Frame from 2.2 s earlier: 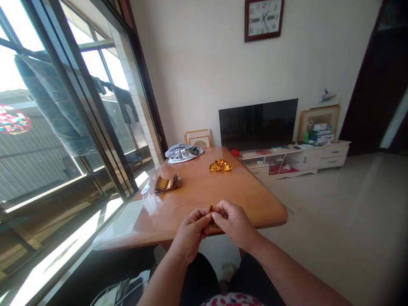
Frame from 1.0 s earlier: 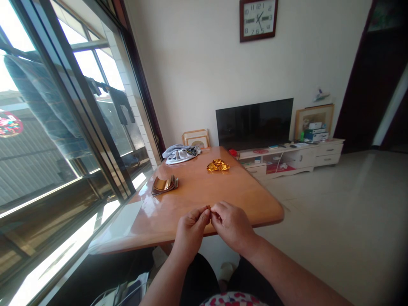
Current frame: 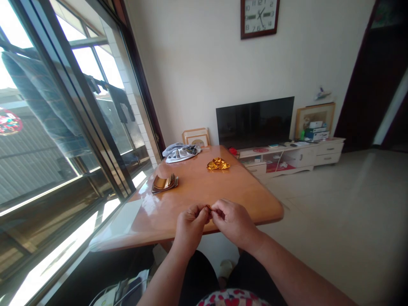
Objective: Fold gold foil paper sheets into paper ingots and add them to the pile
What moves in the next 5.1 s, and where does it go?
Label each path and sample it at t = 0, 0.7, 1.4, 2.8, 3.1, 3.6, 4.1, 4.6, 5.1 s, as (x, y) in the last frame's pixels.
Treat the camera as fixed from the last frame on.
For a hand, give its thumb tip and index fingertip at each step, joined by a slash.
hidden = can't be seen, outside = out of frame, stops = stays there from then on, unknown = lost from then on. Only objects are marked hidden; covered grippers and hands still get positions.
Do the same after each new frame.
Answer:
folded gold foil paper: (209, 210) (209, 210) (212, 213) (212, 222) (213, 209) (209, 210) (206, 210) (205, 210) (208, 212)
left hand: (211, 209)/(213, 215) (209, 211)/(210, 212) (211, 211)/(214, 212) (208, 208)/(213, 216) (208, 216)/(213, 217) (206, 214)/(207, 212) (204, 218)/(202, 209) (203, 215)/(203, 211) (206, 219)/(208, 212)
right hand: (217, 213)/(215, 217) (218, 213)/(216, 217) (220, 213)/(219, 216) (217, 212)/(219, 217) (222, 201)/(222, 205) (219, 204)/(219, 209) (219, 206)/(220, 212) (219, 206)/(222, 203) (218, 208)/(220, 203)

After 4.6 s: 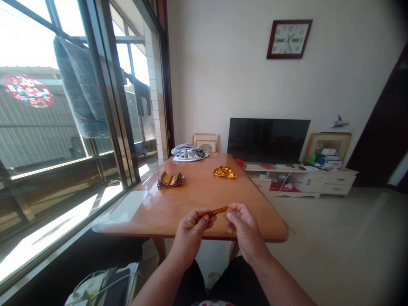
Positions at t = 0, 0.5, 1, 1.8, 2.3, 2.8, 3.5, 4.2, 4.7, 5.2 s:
left hand: (212, 217)/(211, 213) (214, 221)/(215, 215) (211, 225)/(217, 219) (206, 217)/(206, 207) stops
right hand: (229, 211)/(230, 209) (226, 213)/(229, 209) (226, 221)/(226, 214) (221, 214)/(220, 213) (222, 215)/(220, 206) (221, 216)/(218, 207) (222, 216)/(218, 207) (219, 216)/(217, 215) (222, 215)/(219, 212) (221, 216)/(218, 216)

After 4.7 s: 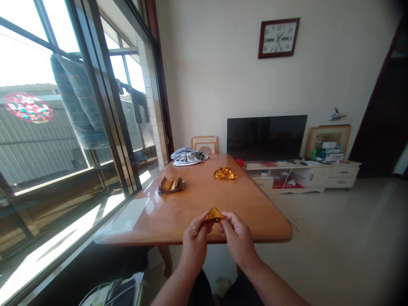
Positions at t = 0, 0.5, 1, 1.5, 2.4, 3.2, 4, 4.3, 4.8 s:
left hand: (210, 224)/(211, 213) (207, 223)/(208, 212) (205, 223)/(205, 212) (207, 223)/(205, 214) (210, 221)/(211, 224) (206, 226)/(206, 230) (218, 224)/(217, 216) (219, 224)/(213, 213) (216, 223)/(210, 211)
right hand: (224, 218)/(220, 216) (222, 220)/(219, 220) (222, 220)/(220, 220) (224, 220)/(222, 221) (228, 219)/(227, 224) (221, 226)/(218, 209) (228, 213)/(223, 211) stops

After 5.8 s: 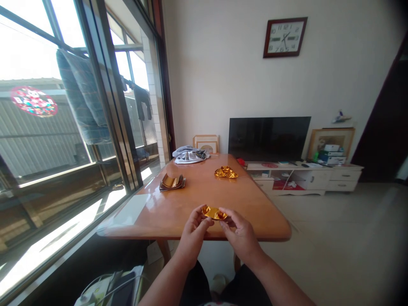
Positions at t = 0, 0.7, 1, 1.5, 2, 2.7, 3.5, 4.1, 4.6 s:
folded gold foil paper: (215, 213) (210, 216) (212, 216) (212, 214) (214, 213) (213, 196) (214, 183) (215, 185) (215, 177)
left hand: (211, 218)/(208, 207) (207, 217)/(203, 207) (209, 218)/(204, 206) (213, 222)/(206, 207) (206, 212)/(206, 207) (207, 189)/(214, 196) (210, 178)/(215, 184) (211, 179)/(215, 184) (203, 176)/(204, 181)
right hand: (222, 222)/(219, 210) (217, 227)/(219, 208) (215, 231)/(222, 208) (216, 235)/(226, 207) (217, 230)/(223, 205) (217, 196)/(215, 192) (222, 181)/(221, 186) (222, 184)/(222, 189) (222, 178)/(221, 182)

